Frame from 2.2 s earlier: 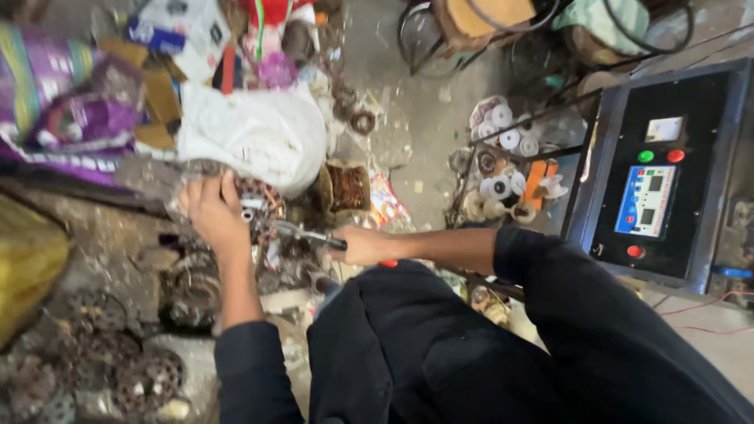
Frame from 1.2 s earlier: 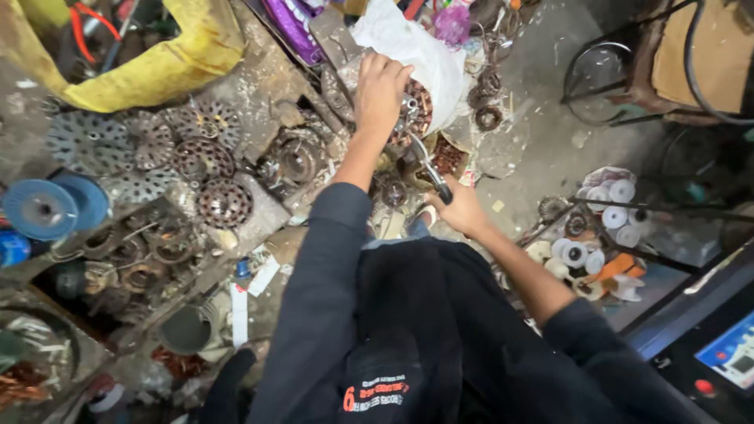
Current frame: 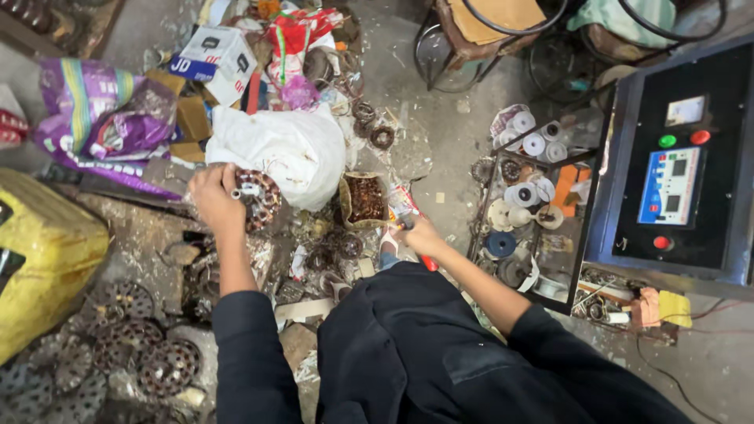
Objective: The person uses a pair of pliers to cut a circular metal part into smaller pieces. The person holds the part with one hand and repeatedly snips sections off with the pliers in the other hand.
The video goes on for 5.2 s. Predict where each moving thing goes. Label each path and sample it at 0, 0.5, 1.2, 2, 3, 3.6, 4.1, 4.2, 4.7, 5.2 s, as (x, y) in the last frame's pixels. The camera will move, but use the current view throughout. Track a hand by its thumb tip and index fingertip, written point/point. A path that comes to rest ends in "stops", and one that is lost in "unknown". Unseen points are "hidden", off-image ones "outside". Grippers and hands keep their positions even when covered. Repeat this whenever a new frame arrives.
red and black handled cutting pliers: (408, 220) (426, 220) (366, 213) (333, 234) (329, 227) (321, 229) (346, 231) (371, 217) (409, 205) (353, 225)
round stator with copper windings: (250, 200) (246, 203) (254, 202) (262, 198) (259, 195) (254, 196) (255, 197) (256, 197) (261, 201) (266, 190)
left hand: (229, 167)/(228, 167) (212, 180)/(209, 182) (230, 169)/(228, 168) (244, 165)/(240, 170) (241, 164)/(238, 172) (234, 165)/(229, 171) (234, 165)/(228, 171) (236, 165)/(229, 171) (238, 171)/(233, 171) (244, 157)/(241, 164)
right hand: (392, 231)/(393, 223) (409, 225)/(409, 219) (364, 233)/(355, 223) (335, 252)/(326, 252) (325, 244)/(330, 238) (318, 252)/(322, 246) (349, 251)/(344, 237) (364, 236)/(362, 225) (396, 203)/(401, 210) (355, 242)/(355, 232)

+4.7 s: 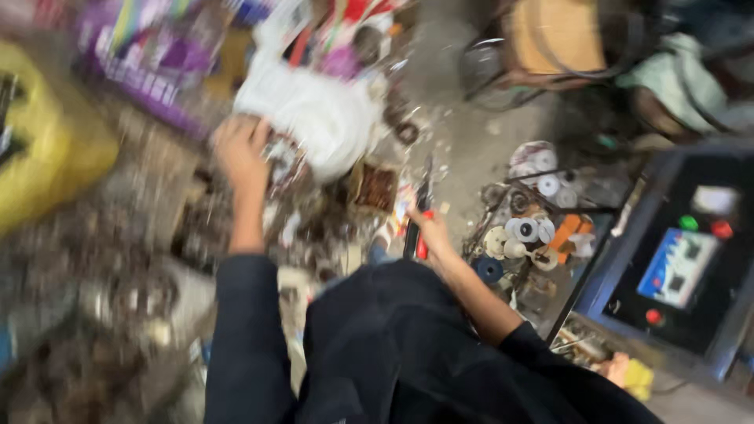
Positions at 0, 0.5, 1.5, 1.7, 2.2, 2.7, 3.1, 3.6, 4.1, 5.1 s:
red and black handled cutting pliers: (422, 210) (363, 214) (363, 190) (359, 196) (361, 196) (353, 196) (378, 202) (427, 213) (418, 209) (353, 212)
left hand: (264, 124)/(258, 123) (275, 112)/(269, 118) (278, 117)/(271, 122) (282, 122)/(270, 126) (277, 122)/(268, 126) (276, 120)/(267, 126) (270, 116)/(260, 121) (262, 114)/(253, 117) (263, 121)/(255, 119) (273, 124)/(269, 126)
right hand: (410, 204)/(412, 213) (360, 231)/(362, 221) (362, 200)/(368, 206) (355, 212)/(367, 215) (351, 214)/(370, 219) (348, 211)/(362, 202) (363, 216)/(365, 211) (412, 207)/(407, 219) (407, 221)/(408, 219) (350, 224)/(340, 226)

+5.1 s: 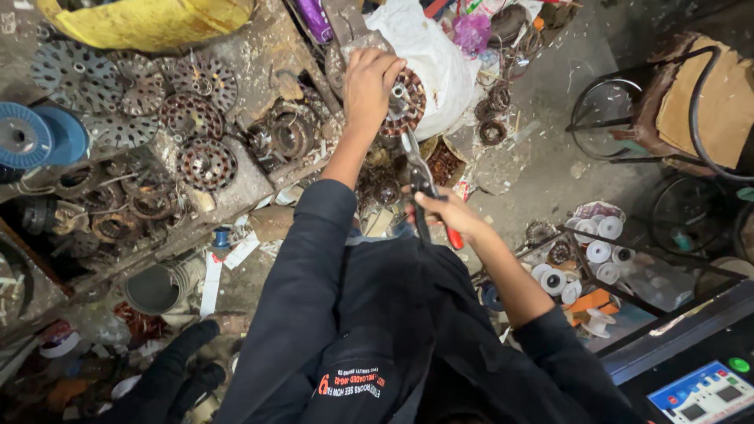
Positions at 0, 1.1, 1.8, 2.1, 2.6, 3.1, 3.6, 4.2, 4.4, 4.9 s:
red and black handled cutting pliers: (425, 186) (427, 184) (452, 206) (444, 180) (463, 169) (464, 163) (452, 170) (451, 170) (445, 167) (442, 164)
right hand: (418, 196)/(406, 192) (415, 201)/(425, 184) (437, 216)/(438, 211) (432, 194)/(436, 181) (451, 175)/(454, 187) (455, 174)/(458, 178) (440, 187)/(453, 191) (442, 183)/(452, 180) (436, 182)/(450, 182) (431, 176)/(449, 170)

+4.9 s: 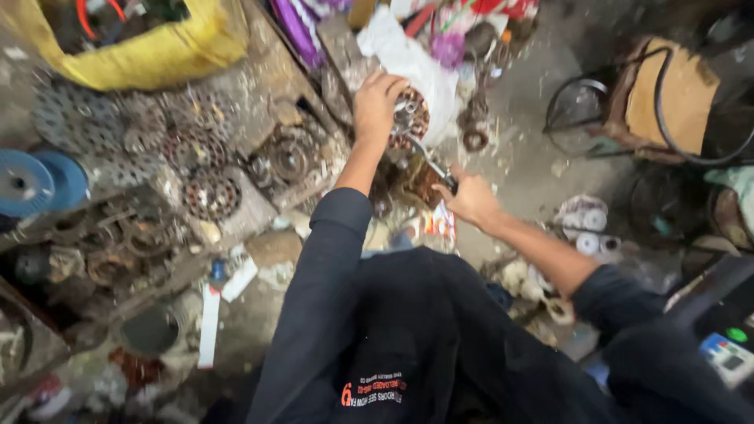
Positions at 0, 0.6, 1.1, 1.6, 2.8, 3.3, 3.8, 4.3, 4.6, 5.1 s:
red and black handled cutting pliers: (443, 175) (490, 228) (500, 235) (470, 214) (421, 192) (413, 194) (417, 188) (427, 202) (427, 189) (449, 189)
round stator with copper windings: (399, 115) (388, 111) (384, 111) (387, 112) (393, 115) stops
left hand: (405, 83)/(403, 84) (395, 73)/(390, 70) (383, 75)/(378, 72) (396, 75)/(392, 69) (402, 75)/(399, 72) (400, 78)/(398, 76) (403, 74)/(400, 72) stops
right hand: (434, 188)/(450, 181) (471, 217)/(470, 221) (485, 223)/(480, 224) (456, 223)/(454, 207) (412, 200)/(401, 196) (396, 201)/(401, 203) (401, 194)/(407, 197) (409, 215)/(415, 200) (415, 203)/(421, 194) (433, 193)/(437, 205)

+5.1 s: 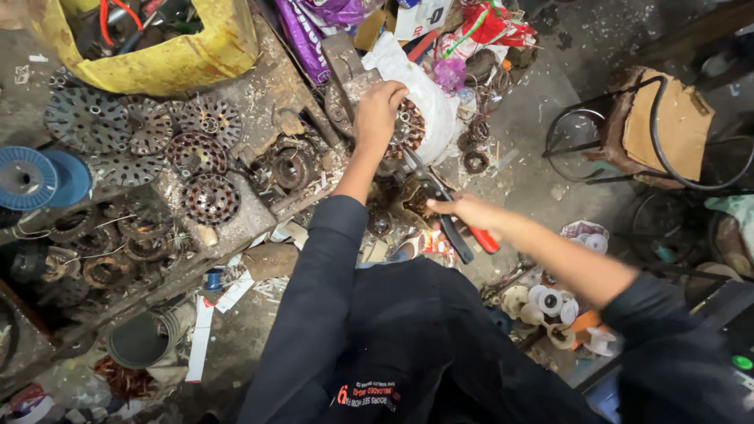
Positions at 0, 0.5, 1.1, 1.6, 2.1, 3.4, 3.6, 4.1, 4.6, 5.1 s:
red and black handled cutting pliers: (445, 201) (441, 199) (431, 205) (434, 198) (458, 216) (462, 222) (429, 219) (410, 210) (408, 207) (416, 207)
right hand: (429, 205)/(433, 217) (431, 208)/(440, 213) (420, 217)/(434, 217) (423, 208)/(436, 210) (438, 215)/(441, 208) (456, 227)/(449, 226) (428, 232)/(421, 228) (407, 221)/(401, 217) (391, 219)/(396, 216) (398, 211)/(398, 215)

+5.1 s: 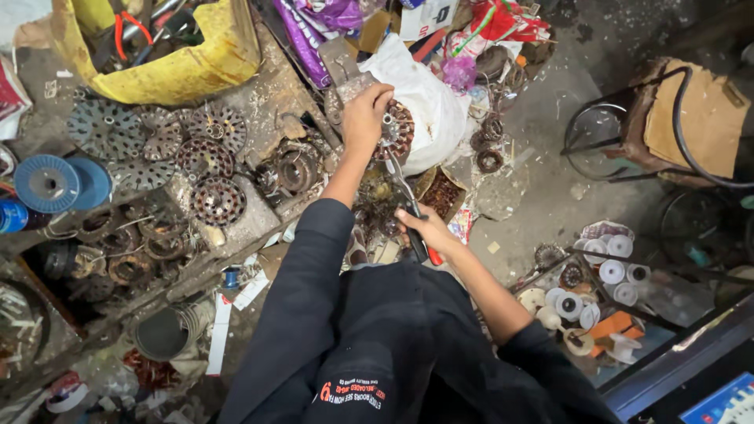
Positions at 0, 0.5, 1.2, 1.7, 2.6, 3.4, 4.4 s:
right hand: (395, 212)/(396, 216) (390, 211)/(391, 206) (405, 227)/(404, 215) (413, 214)/(412, 219) (406, 218)/(415, 228) (401, 215)/(410, 211) (410, 228)/(400, 225)

